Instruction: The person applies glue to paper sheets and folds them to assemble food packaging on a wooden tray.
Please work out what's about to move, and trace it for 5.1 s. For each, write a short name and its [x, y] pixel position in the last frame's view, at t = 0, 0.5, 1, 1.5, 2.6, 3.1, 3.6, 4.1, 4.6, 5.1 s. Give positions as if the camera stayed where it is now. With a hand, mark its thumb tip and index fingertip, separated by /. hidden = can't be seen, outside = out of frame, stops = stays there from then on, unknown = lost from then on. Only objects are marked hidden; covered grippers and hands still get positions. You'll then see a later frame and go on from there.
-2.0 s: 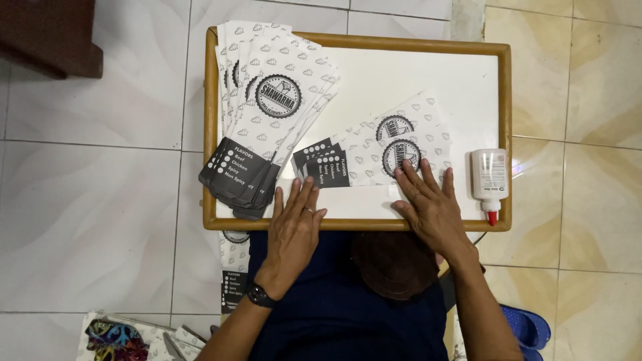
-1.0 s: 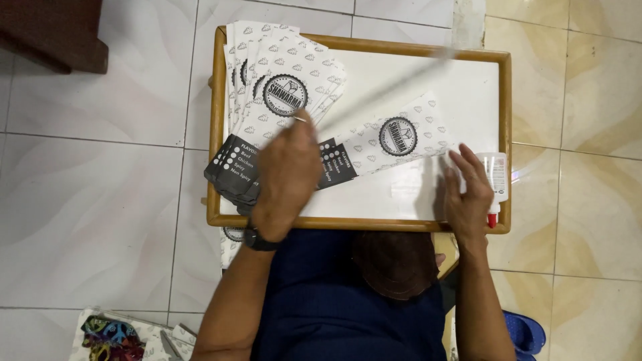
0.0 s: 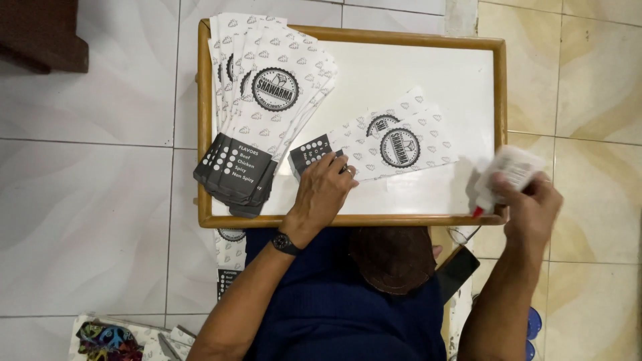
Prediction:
white glue bottle with red cap: [508, 178] [476, 173] [477, 173] [434, 178] [472, 166] stops
left hand: [353, 181]/[347, 175] [345, 157]/[342, 171] [346, 158]/[341, 167] [344, 154]/[342, 160] [344, 184]/[345, 176] [332, 182]/[332, 178] [331, 181]/[332, 179] [332, 181]/[341, 178] [334, 187]/[341, 180] [346, 192]/[343, 177]
right hand: [494, 180]/[506, 174] [468, 175]/[492, 179] [471, 172]/[496, 180] [426, 178]/[452, 170] [487, 158]/[507, 145] [422, 175]/[415, 173] [421, 172]/[418, 172] [422, 171]/[418, 172] [422, 177]/[414, 176] [369, 165]/[370, 153]

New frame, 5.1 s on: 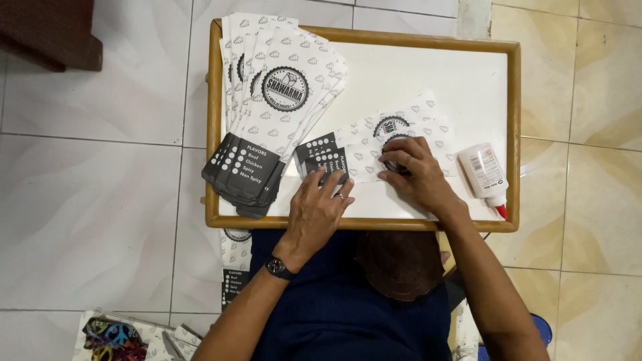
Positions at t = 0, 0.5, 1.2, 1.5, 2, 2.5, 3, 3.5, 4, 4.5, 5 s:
white glue bottle with red cap: [485, 176] [485, 176] [485, 176] [485, 176] [485, 176] [485, 176] [524, 185] [475, 190] [471, 189] [434, 189] [354, 191]
printed shawarma paper wrapper: [377, 160] [379, 160] [380, 161] [382, 165] [339, 98] [270, 113] stops
printed shawarma paper wrapper: [368, 131] [368, 131] [368, 131] [368, 131] [368, 131] [368, 131] [377, 160] [379, 162] [377, 163] stops
left hand: [354, 197]/[351, 182] [371, 172]/[367, 142] [338, 184]/[334, 148] [343, 196]/[341, 164] [284, 148]/[295, 133] [291, 162]/[263, 148] [352, 182]/[346, 180] [352, 159]/[341, 165] [349, 157]/[339, 164] [346, 156]/[343, 160] [348, 156]/[345, 161]
right hand: [378, 170]/[379, 158] [387, 181]/[394, 136] [440, 180]/[441, 133] [451, 180]/[442, 139] [447, 161]/[441, 139] [450, 181]/[446, 164] [514, 186]/[528, 179] [467, 191]/[491, 191] [467, 190]/[489, 191] [427, 192]/[452, 184] [353, 199]/[370, 185]

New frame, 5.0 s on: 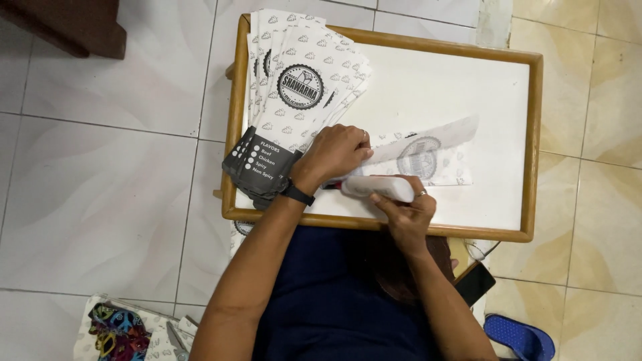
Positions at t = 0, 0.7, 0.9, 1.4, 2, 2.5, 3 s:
white glue bottle with red cap: [375, 188] [500, 186] [503, 178] stops
left hand: [368, 154]/[363, 159] [370, 186]/[355, 198] [367, 185]/[360, 186] [357, 181]/[356, 179] [356, 183]/[356, 181] [367, 203]/[364, 183] [367, 187]/[361, 181]
right hand: [370, 197]/[388, 184] [509, 169]/[514, 174] [506, 164]/[513, 161] [431, 185]/[427, 183] [434, 185]/[428, 184] [432, 187]/[430, 184] [403, 179]/[405, 156]

